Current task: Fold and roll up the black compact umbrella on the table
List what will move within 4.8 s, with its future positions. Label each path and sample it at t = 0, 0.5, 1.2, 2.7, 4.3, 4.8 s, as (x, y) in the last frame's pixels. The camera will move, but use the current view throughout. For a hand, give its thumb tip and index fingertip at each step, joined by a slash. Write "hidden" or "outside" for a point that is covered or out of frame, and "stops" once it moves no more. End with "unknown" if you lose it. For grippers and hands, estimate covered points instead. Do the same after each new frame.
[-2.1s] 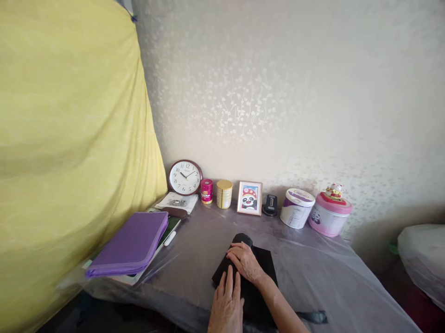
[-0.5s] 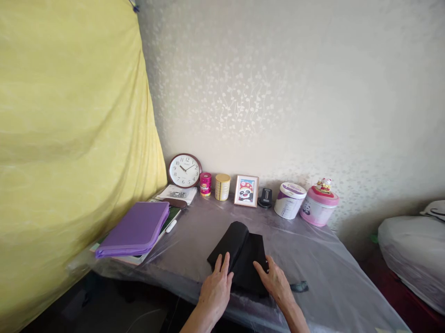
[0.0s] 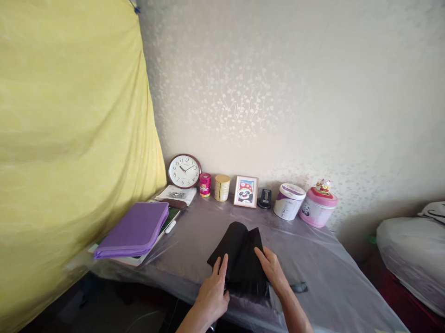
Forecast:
left hand: (221, 294)/(226, 254) (220, 295)/(225, 263) (228, 287)/(231, 263) (217, 290)/(225, 258) (218, 293)/(220, 258) (217, 289)/(219, 263)
right hand: (255, 248)/(254, 255) (231, 234)/(231, 241) (220, 238)/(217, 247) (237, 220)/(233, 224) unknown

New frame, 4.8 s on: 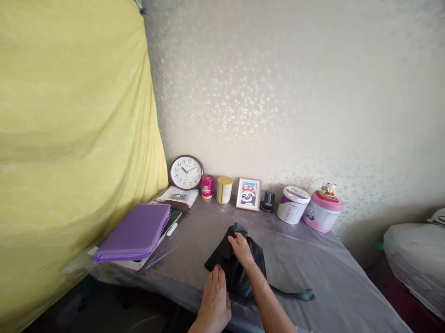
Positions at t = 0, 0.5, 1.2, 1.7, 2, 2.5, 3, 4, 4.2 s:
left hand: (220, 296)/(221, 269) (227, 284)/(227, 268) (229, 281)/(230, 262) (228, 286)/(226, 259) (227, 284)/(226, 259) (227, 289)/(225, 258) (221, 291)/(226, 257) stops
right hand: (230, 237)/(229, 235) (224, 240)/(219, 243) (227, 248)/(221, 248) (233, 225)/(229, 228) (234, 236)/(229, 234) (265, 241)/(261, 240) (265, 254)/(262, 255) (249, 235)/(251, 246) (241, 230)/(241, 239)

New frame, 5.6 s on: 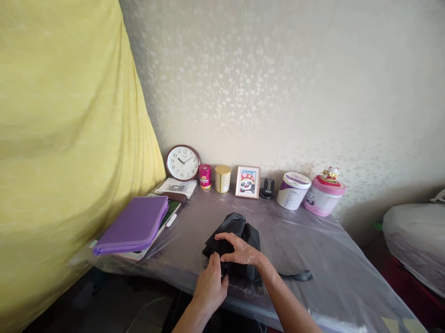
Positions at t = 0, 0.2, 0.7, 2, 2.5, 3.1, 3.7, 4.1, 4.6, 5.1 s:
left hand: (222, 276)/(217, 254) (220, 275)/(215, 251) (221, 279)/(225, 248) (221, 274)/(221, 245) (221, 272)/(220, 244) (220, 274)/(220, 245) (219, 276)/(220, 247) (219, 277)/(221, 251) (219, 273)/(215, 243) (214, 278)/(220, 250)
right hand: (222, 261)/(216, 238) (220, 264)/(215, 237) (226, 244)/(217, 241) (261, 234)/(258, 236) unknown

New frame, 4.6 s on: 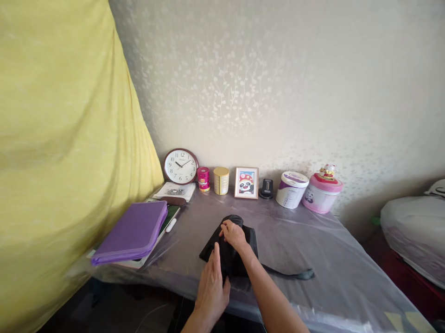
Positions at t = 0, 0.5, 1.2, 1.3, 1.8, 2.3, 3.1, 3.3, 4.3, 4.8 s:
left hand: (222, 277)/(217, 246) (217, 281)/(222, 253) (218, 282)/(217, 252) (218, 282)/(217, 253) (218, 279)/(217, 252) (218, 278)/(216, 251) (218, 278)/(216, 251) (218, 275)/(215, 250) (219, 279)/(217, 251) (218, 278)/(216, 258)
right hand: (223, 225)/(221, 227) (223, 243)/(216, 242) (228, 218)/(224, 218) (229, 216)/(226, 215) (261, 234)/(257, 236) (252, 230)/(249, 239) (253, 244)/(255, 242) (254, 244)/(256, 245) (232, 224)/(234, 221) (221, 230)/(225, 228)

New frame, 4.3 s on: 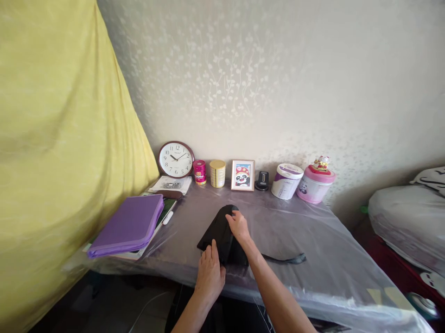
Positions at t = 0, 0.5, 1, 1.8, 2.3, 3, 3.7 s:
right hand: (228, 215)/(231, 212) (218, 221)/(222, 219) (216, 224)/(216, 222) (217, 224)/(214, 226) (216, 225)/(214, 226) (225, 221)/(219, 218) (234, 222)/(236, 216)

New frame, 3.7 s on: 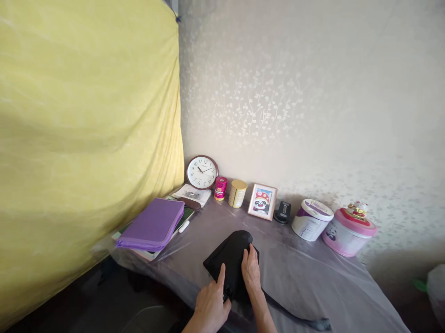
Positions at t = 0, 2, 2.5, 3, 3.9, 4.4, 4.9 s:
black compact umbrella: (232, 264) (234, 278) (234, 279) (235, 279) (238, 280) (238, 272) (240, 269)
right hand: (246, 251)/(248, 245) (237, 254)/(245, 247) (236, 255)/(246, 250) (238, 257)/(252, 256) (240, 262)/(253, 258) (240, 258)/(254, 254) (247, 258)/(250, 249)

